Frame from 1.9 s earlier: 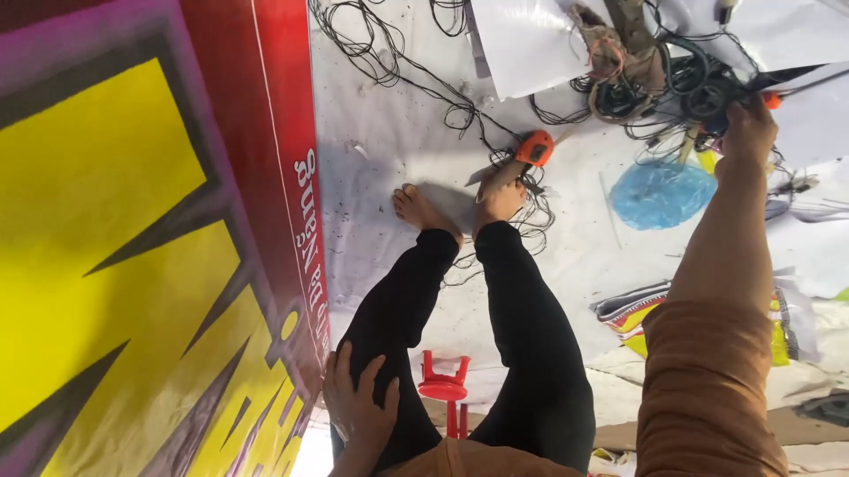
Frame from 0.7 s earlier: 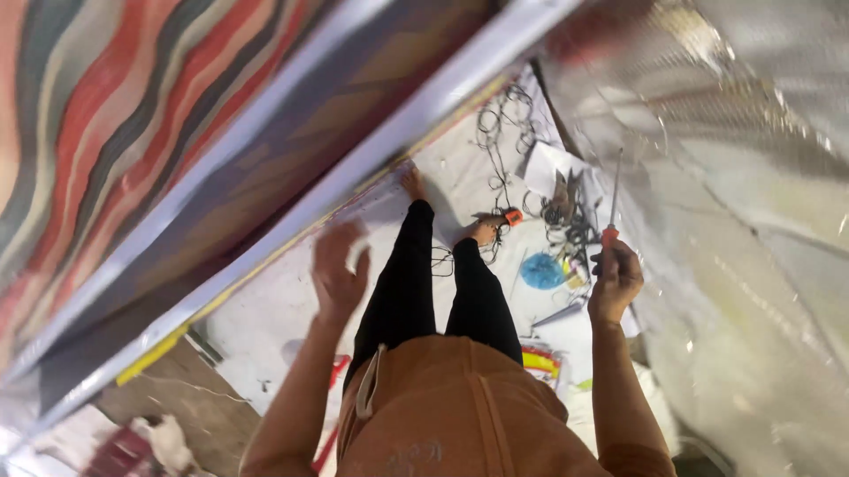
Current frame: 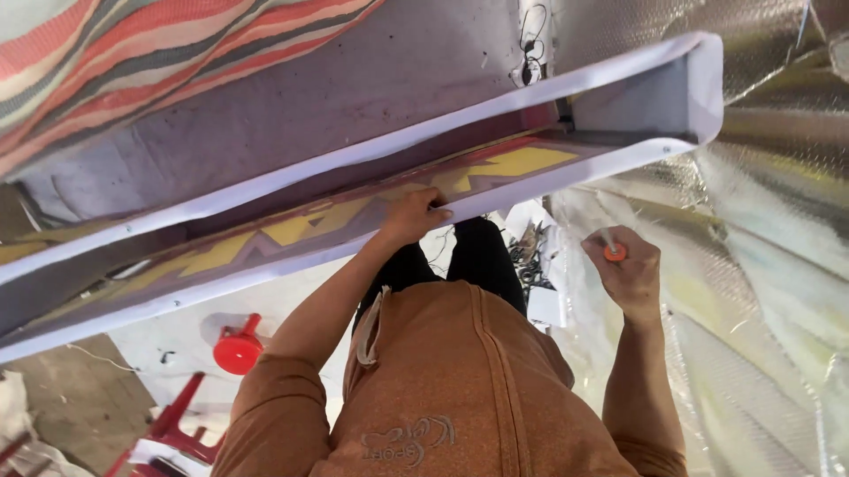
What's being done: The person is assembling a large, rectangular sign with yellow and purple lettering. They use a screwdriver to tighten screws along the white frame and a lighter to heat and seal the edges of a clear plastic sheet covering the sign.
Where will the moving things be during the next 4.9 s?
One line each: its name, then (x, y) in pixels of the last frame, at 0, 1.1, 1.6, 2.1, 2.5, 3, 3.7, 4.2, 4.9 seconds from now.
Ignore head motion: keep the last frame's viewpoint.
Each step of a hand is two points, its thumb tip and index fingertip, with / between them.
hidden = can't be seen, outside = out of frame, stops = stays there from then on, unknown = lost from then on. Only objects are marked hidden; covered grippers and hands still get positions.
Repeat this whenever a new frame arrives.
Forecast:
large sign with yellow lettering: (371, 205) (383, 201) (381, 197) (387, 197) (383, 194) (385, 193) (387, 196) (373, 195) (364, 193)
orange and blue screwdriver: (614, 250) (665, 163) (607, 168) (594, 175) (607, 168) (625, 158) (587, 151) (589, 146) (544, 166)
left hand: (452, 214)/(445, 204) (521, 181)/(522, 157) (514, 197)/(514, 194) (485, 206)/(482, 193) (496, 190)/(491, 187) (545, 183)/(539, 169) (554, 174)/(545, 175) (443, 219)/(437, 211) (447, 206)/(441, 207)
right hand: (586, 242)/(590, 239) (649, 163)/(642, 150) (602, 171)/(588, 168) (588, 176)/(582, 166) (592, 159)/(593, 156) (623, 154)/(609, 131) (583, 162)/(596, 163) (586, 160)/(596, 160) (545, 187)/(539, 172)

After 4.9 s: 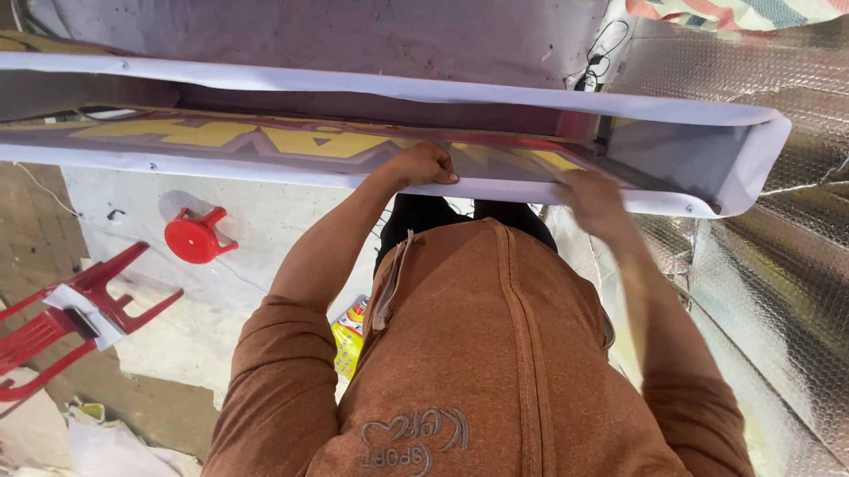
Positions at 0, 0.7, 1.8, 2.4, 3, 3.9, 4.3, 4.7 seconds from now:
large sign with yellow lettering: (378, 133) (372, 132) (385, 139) (394, 142) (413, 143) (436, 144) (442, 144) (385, 129)
orange and blue screwdriver: (564, 180) (529, 168) (529, 173) (531, 173) (672, 218) (595, 182) (595, 181) (660, 279)
left hand: (456, 180)/(450, 178) (425, 156)/(429, 146) (435, 177)/(426, 177) (498, 188)/(493, 181) (496, 184)/(490, 180) (551, 190)/(537, 187) (546, 190)/(532, 188) (544, 176)/(530, 176)
right hand: (555, 200)/(557, 184) (513, 180)/(533, 185) (513, 180)/(522, 187) (513, 181)/(527, 189) (627, 189)/(616, 182) (582, 188)/(588, 191) (581, 185)/(589, 191) (650, 264)/(659, 246)

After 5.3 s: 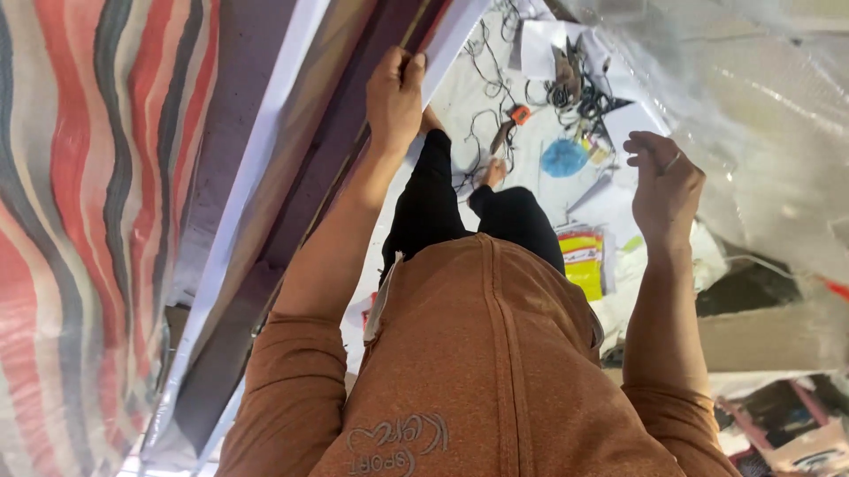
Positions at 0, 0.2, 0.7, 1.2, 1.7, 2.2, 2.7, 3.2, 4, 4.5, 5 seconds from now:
large sign with yellow lettering: (312, 172) (317, 147) (326, 135) (325, 148) (375, 262) (203, 253) stops
orange and blue screwdriver: (671, 163) (679, 174) (672, 184) (672, 192) (666, 218) (632, 250) (560, 293) (512, 274) (487, 235) stops
purple lighter: hidden hidden hidden hidden hidden (595, 154) (595, 154) (595, 154) (591, 143) (576, 137) (532, 114)
left hand: (418, 59)/(413, 77) (419, 56)/(416, 75) (414, 53)/(409, 75) (414, 51)/(413, 64) (398, 220)/(377, 219) (471, 299)/(464, 293) (457, 305)/(451, 295) (517, 278)/(514, 279) (490, 235)/(489, 239) stops
right hand: (647, 155)/(633, 134) (655, 168)/(642, 152) (648, 182)/(636, 172) (649, 194)/(639, 183) (651, 222)/(637, 214) (619, 254)/(615, 249) (545, 275)/(538, 268) (525, 247)/(519, 235) (587, 148)/(592, 141) (571, 145)/(575, 136) (528, 112)/(529, 114)

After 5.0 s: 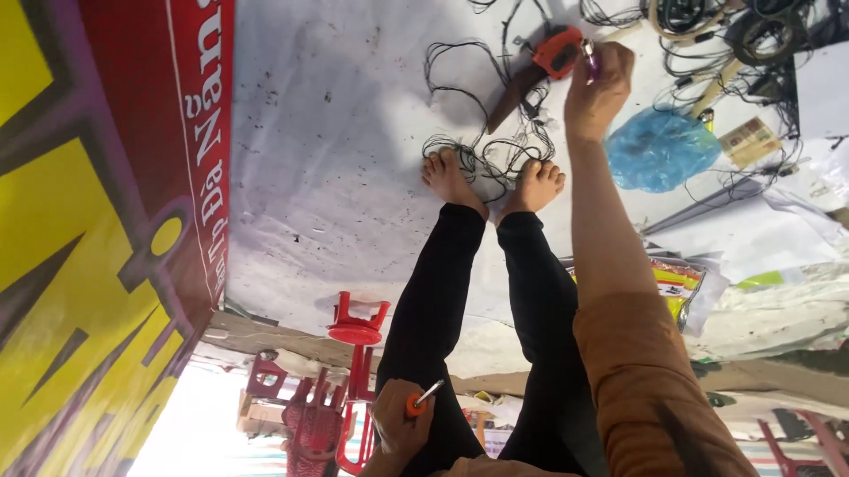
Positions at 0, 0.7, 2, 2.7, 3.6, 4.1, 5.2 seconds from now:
orange and blue screwdriver: (415, 404) (412, 404) outside outside stops
purple lighter: (590, 62) (623, 93) hidden hidden hidden hidden hidden
thin translucent glue stick: (609, 135) (618, 82) hidden hidden hidden hidden hidden
left hand: (427, 393)/(422, 403) (424, 396)/(418, 404) outside unknown
right hand: (586, 48)/(587, 56) (625, 90)/(630, 91) unknown

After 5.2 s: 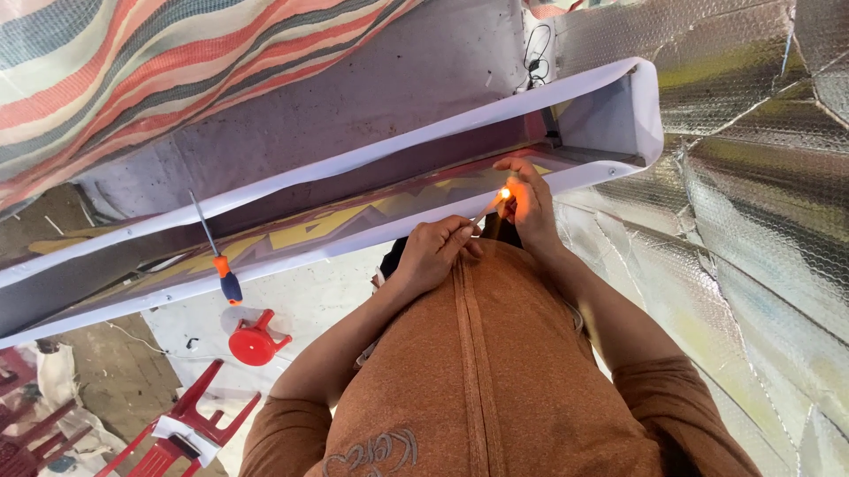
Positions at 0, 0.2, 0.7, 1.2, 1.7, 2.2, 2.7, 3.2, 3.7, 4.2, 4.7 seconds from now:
large sign with yellow lettering: (338, 205) (338, 205) (338, 205) (338, 205) (338, 205) (338, 205) (338, 205) (338, 205) (338, 205) (383, 179) (399, 150)
purple lighter: (505, 204) (503, 204) (501, 201) (501, 202) (503, 204) (499, 204) (497, 203) (502, 199) (547, 187) (593, 128) (528, 172)
thin translucent glue stick: (483, 215) (479, 215) (478, 213) (477, 215) (478, 217) (475, 222) (475, 221) (483, 212) (516, 184) (568, 136) (513, 184)
left hand: (473, 228)/(482, 231) (468, 226)/(478, 231) (469, 224)/(479, 232) (471, 224)/(481, 231) (470, 231)/(478, 234) (468, 239)/(472, 239) (469, 235)/(483, 244) (476, 227)/(492, 236) (509, 211)/(521, 214) (504, 205)/(500, 190) (500, 192)/(509, 198)
right hand: (511, 182)/(495, 169) (507, 180)/(492, 165) (506, 178)/(490, 165) (506, 179)/(490, 165) (507, 181)/(489, 170) (499, 185)/(481, 176) (497, 181)/(478, 174) (505, 176)/(486, 163) (512, 190)/(514, 186) (578, 145)/(575, 132) (529, 178)/(522, 172)

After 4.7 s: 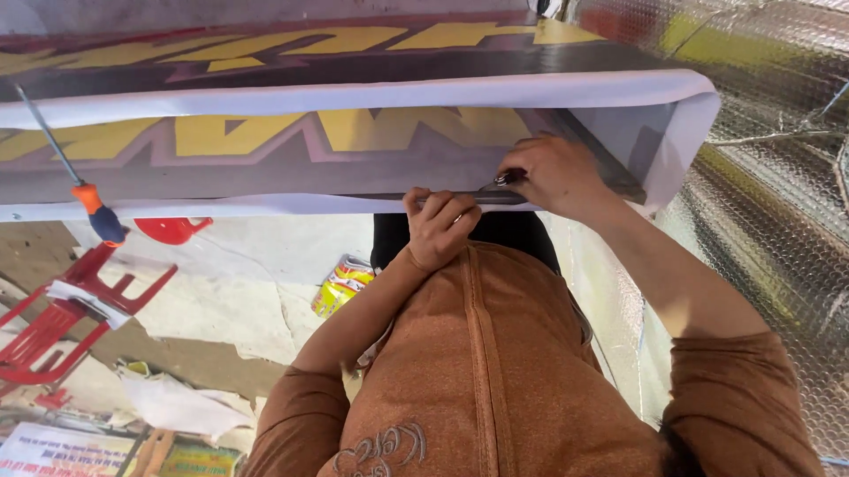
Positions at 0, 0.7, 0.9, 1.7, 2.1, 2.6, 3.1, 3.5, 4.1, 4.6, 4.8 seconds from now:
large sign with yellow lettering: (352, 126) (351, 122) (346, 120) (338, 118) (342, 119) (337, 124) (321, 142) (311, 148) (298, 148) stops
purple lighter: (509, 178) (503, 189) (508, 189) (519, 188) (514, 175) (513, 175) (553, 180) (530, 180) (524, 165) (555, 177) (532, 208)
thin translucent glue stick: (488, 187) hidden hidden hidden hidden hidden hidden hidden hidden (537, 165) (510, 198)
left hand: (470, 208)/(478, 213) (476, 209)/(480, 213) (475, 207)/(479, 212) (474, 201)/(477, 210) (472, 200)/(475, 211) (476, 200)/(474, 211) (470, 196)/(459, 193) (468, 189)/(455, 191) (472, 183)/(462, 181) stops
right hand: (508, 185)/(502, 175) (512, 182)/(516, 186) (521, 186)/(525, 189) (529, 184)/(521, 184) (529, 180)/(518, 175) (526, 186)/(510, 174) (525, 184)/(536, 174) (514, 186)/(518, 174) (509, 179)/(522, 171) (536, 169)/(541, 168) (503, 193)/(507, 201)

